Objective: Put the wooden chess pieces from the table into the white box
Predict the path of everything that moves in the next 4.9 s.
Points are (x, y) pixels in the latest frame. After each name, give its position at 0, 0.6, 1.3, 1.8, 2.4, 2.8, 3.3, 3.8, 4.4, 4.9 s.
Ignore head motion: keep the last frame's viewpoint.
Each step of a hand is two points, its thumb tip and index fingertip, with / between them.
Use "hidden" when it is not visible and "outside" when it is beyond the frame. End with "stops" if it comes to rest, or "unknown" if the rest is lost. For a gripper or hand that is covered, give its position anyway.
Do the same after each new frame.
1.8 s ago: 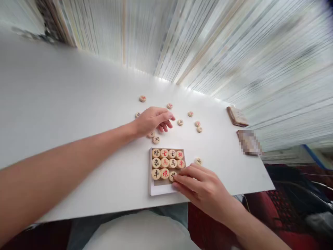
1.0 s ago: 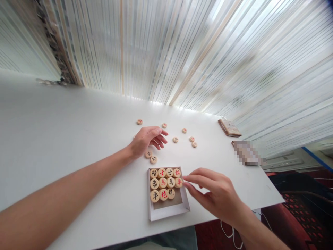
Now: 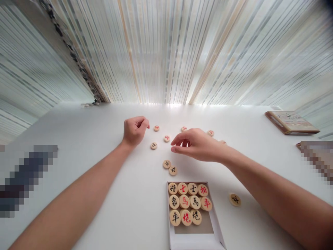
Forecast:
round wooden chess piece with black 炮 character: (153, 146) (169, 151) (174, 140) (173, 139) (173, 137) (174, 136) (174, 135) (175, 138) (175, 136) (177, 139)
left hand: (146, 122)/(147, 130) (148, 122)/(150, 130) (167, 132)/(168, 137) (175, 138)/(173, 138) (177, 142)/(174, 139) (175, 138)/(174, 133) (175, 142)/(175, 132) (177, 145)/(180, 137) (177, 141)/(176, 134) (177, 145)/(180, 137)
right hand: (173, 147)/(173, 148) (172, 153)/(168, 153) (172, 143)/(171, 141) (170, 142)/(171, 139) (173, 138)/(171, 135) (174, 137)/(171, 134) (172, 141)/(171, 135) (171, 141)/(172, 141) (172, 141)/(168, 133) (172, 143)/(174, 141)

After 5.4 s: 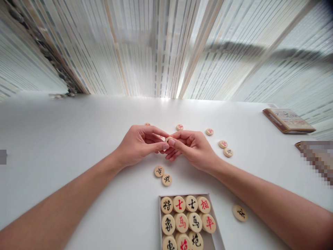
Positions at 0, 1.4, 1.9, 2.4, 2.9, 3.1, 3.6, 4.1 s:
left hand: (172, 150)/(170, 139) (169, 141)/(168, 133) (168, 140)/(168, 134) (169, 148)/(170, 134) (171, 149)/(171, 138) (172, 150)/(176, 140) (171, 142)/(173, 136) (169, 141)/(170, 137)
right hand: (166, 143)/(165, 146) (166, 145)/(164, 132) (168, 137)/(165, 143) (168, 134)/(168, 150) (163, 144)/(168, 150) (162, 149)/(167, 149) (164, 150)/(164, 143) (164, 147)/(168, 136)

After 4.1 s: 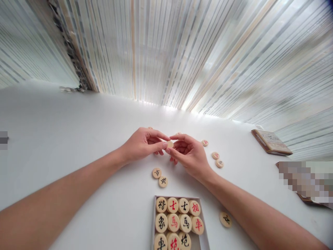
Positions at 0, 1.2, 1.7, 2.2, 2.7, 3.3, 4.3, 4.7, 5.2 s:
round wooden chess piece with black 炮 character: (170, 144) (167, 146) (169, 148) (169, 146) (204, 160) outside (188, 246) stops
left hand: (169, 146)/(170, 142) (171, 156)/(168, 146) (172, 150)/(171, 148) (173, 146)/(167, 150) (169, 138)/(167, 142) (170, 142)/(168, 145) (152, 128)/(146, 142) (146, 125)/(132, 138) (154, 132)/(138, 143)
right hand: (165, 151)/(169, 141) (168, 153)/(167, 144) (166, 154)/(170, 149) (168, 152)/(168, 145) (201, 170)/(200, 160) outside/(191, 249) (214, 171)/(209, 170) (200, 123)/(198, 127) (190, 141)/(191, 142)

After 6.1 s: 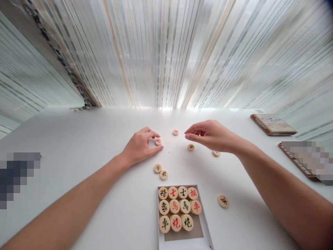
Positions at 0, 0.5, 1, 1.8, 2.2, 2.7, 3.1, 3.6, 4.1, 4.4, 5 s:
round wooden chess piece with red 兵 character: (175, 133) (175, 133) (171, 146) (168, 144) (169, 144) (170, 142) (169, 141) (172, 144) (170, 143) (172, 145) (172, 146)
left hand: (162, 147)/(160, 139) (160, 144)/(159, 142) (160, 143)/(163, 134) (174, 148)/(173, 143) (174, 144)/(173, 141) (172, 142)/(172, 138) (171, 142)/(172, 136) (175, 146)/(176, 139) (171, 141)/(172, 138) (174, 146)/(173, 140) (173, 149)/(176, 143)
right hand: (185, 137)/(186, 139) (178, 137)/(175, 130) (171, 147)/(171, 147) (167, 147)/(169, 144) (168, 145)/(168, 142) (170, 141)/(167, 139) (169, 144)/(167, 139) (168, 148)/(171, 146) (168, 145)/(166, 138) (166, 152)/(169, 142) (167, 149)/(172, 149)

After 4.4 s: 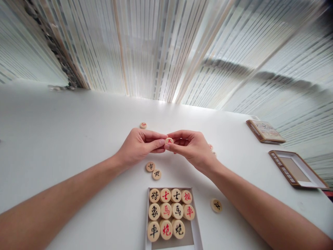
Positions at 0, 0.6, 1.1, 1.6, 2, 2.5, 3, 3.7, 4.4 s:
left hand: (171, 144)/(170, 137) (170, 147)/(174, 140) (169, 146)/(168, 137) (169, 146)/(166, 135) (170, 146)/(170, 136) (169, 140)/(172, 134) (169, 139)/(172, 137) (170, 146)/(172, 137) (172, 152)/(179, 144)
right hand: (162, 150)/(165, 139) (164, 147)/(168, 147) (166, 144)/(162, 139) (167, 145)/(166, 136) (167, 142)/(164, 136) (168, 141)/(167, 134) (166, 145)/(166, 138) (167, 137)/(167, 145) (164, 145)/(167, 150)

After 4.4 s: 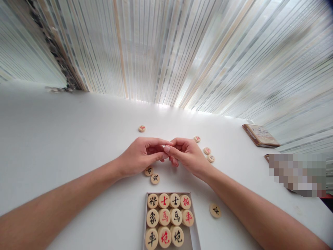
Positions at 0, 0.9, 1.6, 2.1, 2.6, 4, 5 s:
left hand: (171, 156)/(178, 148) (170, 156)/(173, 150) stops

